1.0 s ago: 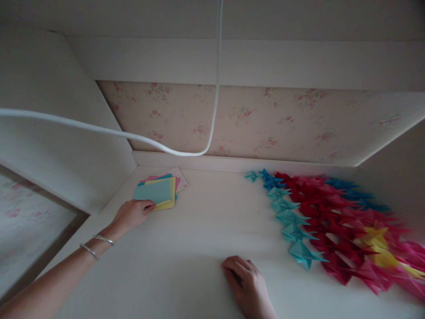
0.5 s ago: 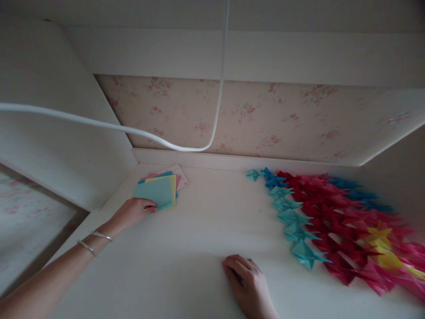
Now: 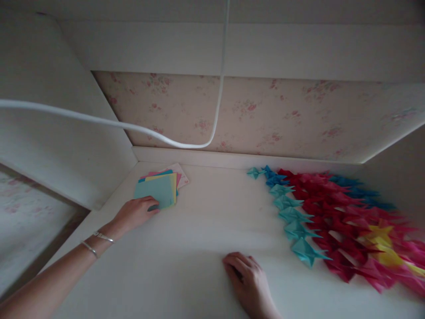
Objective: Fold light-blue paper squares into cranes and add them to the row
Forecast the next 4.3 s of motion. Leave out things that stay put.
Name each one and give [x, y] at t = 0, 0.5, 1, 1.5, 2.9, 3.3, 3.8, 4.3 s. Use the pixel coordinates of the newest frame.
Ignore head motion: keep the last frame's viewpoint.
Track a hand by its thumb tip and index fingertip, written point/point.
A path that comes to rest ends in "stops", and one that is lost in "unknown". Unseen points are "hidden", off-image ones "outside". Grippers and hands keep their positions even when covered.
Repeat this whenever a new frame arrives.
light-blue paper square: [155, 191] [156, 193] [183, 197] [161, 193] [208, 235] [213, 248] [220, 248] [222, 250]
left hand: [157, 209]/[159, 207] [153, 202]/[156, 205] [175, 210]/[174, 214] [138, 202]/[139, 199] [189, 219]/[190, 222] [195, 221]/[194, 217] [204, 247]/[206, 234] [205, 244]/[207, 240]
right hand: [228, 263]/[223, 265] [228, 263]/[223, 266] [229, 259]/[225, 258] [228, 244]/[226, 236] [235, 254]/[235, 235] [235, 253]/[227, 244] [242, 252]/[235, 241] [242, 259]/[237, 245]

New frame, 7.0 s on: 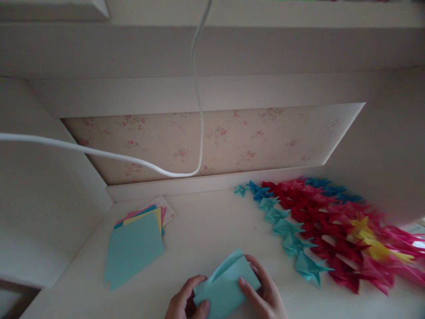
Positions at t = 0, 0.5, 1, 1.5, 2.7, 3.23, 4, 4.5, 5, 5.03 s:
light-blue paper square: [227, 285] [230, 305] [230, 310] [233, 311] [232, 314] [229, 306] [222, 298] [222, 298] [220, 315] [220, 316]
right hand: [244, 278]/[241, 260] [242, 276]/[245, 256] [239, 278]/[237, 261] [240, 278]/[235, 272] [245, 280]/[242, 302] [235, 294]/[236, 318] [225, 309]/outside [223, 318]/outside outside outside

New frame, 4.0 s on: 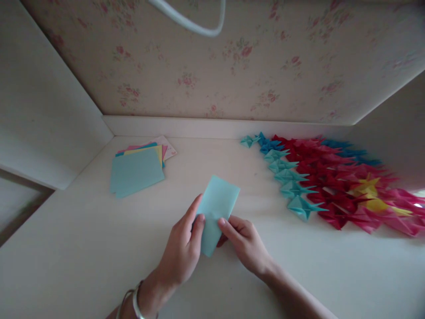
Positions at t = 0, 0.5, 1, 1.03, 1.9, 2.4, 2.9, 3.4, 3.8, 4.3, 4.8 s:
light-blue paper square: [216, 212] [216, 212] [213, 222] [213, 222] [206, 216] [211, 207] [219, 208] [210, 225] [213, 227] [214, 239] [215, 239]
left hand: [203, 216]/[202, 196] [202, 216]/[201, 195] [200, 208]/[202, 204] [200, 208]/[202, 204] [192, 204]/[193, 206] [194, 207]/[197, 209] [207, 220]/[208, 207] [205, 221]/[203, 204] [208, 220]/[211, 208] [210, 220]/[213, 209] [207, 219]/[215, 212]
right hand: [219, 218]/[218, 237] [215, 223]/[214, 238] [211, 230]/[217, 251] [212, 230]/[218, 251] [205, 243]/[207, 258] [219, 220]/[215, 231] [228, 220]/[218, 231] [223, 225]/[224, 243] [223, 222]/[221, 218] [221, 223]/[217, 224] [221, 220]/[218, 218]

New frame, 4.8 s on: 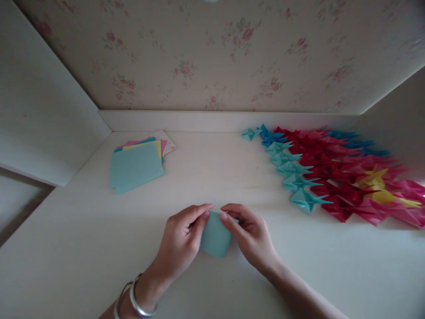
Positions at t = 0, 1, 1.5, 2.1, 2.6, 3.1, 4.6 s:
light-blue paper square: [216, 234] [209, 223] [208, 223] [210, 227] [210, 230] [207, 226] [213, 240]
left hand: [207, 214]/[216, 206] [200, 213]/[209, 206] [199, 212]/[208, 210] [199, 206]/[204, 205] [203, 207]/[204, 204] [197, 204]/[196, 201] [203, 211]/[204, 218]
right hand: [222, 215]/[219, 212] [225, 217]/[221, 219] [222, 219]/[218, 222] [225, 212]/[222, 215] [225, 210]/[224, 207] [221, 215]/[220, 231] [221, 218]/[224, 233]

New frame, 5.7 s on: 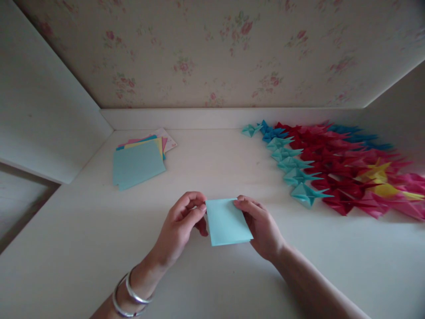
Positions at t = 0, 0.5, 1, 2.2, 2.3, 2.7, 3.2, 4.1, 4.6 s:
light-blue paper square: [227, 222] [226, 224] [232, 228] [213, 194] [216, 193] [213, 189] stops
left hand: [205, 204]/[205, 203] [204, 203]/[206, 207] [215, 222]/[220, 212] [202, 211]/[201, 215] [203, 212]/[211, 210] [215, 215]/[220, 212] [216, 214]/[220, 211] [208, 208]/[208, 208] [215, 213]/[216, 212]
right hand: [234, 202]/[243, 212] [230, 202]/[235, 214] [232, 199]/[237, 212] [226, 220]/[222, 215] [228, 218]/[223, 216] [234, 212]/[229, 214] [232, 205]/[227, 210] [234, 202]/[229, 209] [237, 200]/[234, 207]

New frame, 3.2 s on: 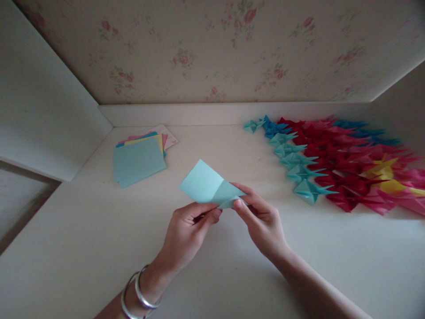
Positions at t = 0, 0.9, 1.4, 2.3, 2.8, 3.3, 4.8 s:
light-blue paper square: [211, 187] [215, 185] [213, 186] [212, 189] [213, 190] [213, 190] [215, 199]
left hand: [218, 212]/[222, 208] [210, 205]/[209, 205] [217, 210]/[218, 209] [217, 206]/[196, 203] [220, 207]/[214, 201] [219, 208]/[215, 208] [221, 211]/[224, 223]
right hand: [235, 202]/[229, 207] [236, 199]/[231, 206] [239, 197]/[236, 204] [239, 196]/[242, 198] [240, 195]/[245, 195] [239, 194]/[244, 194] [231, 197]/[229, 198]

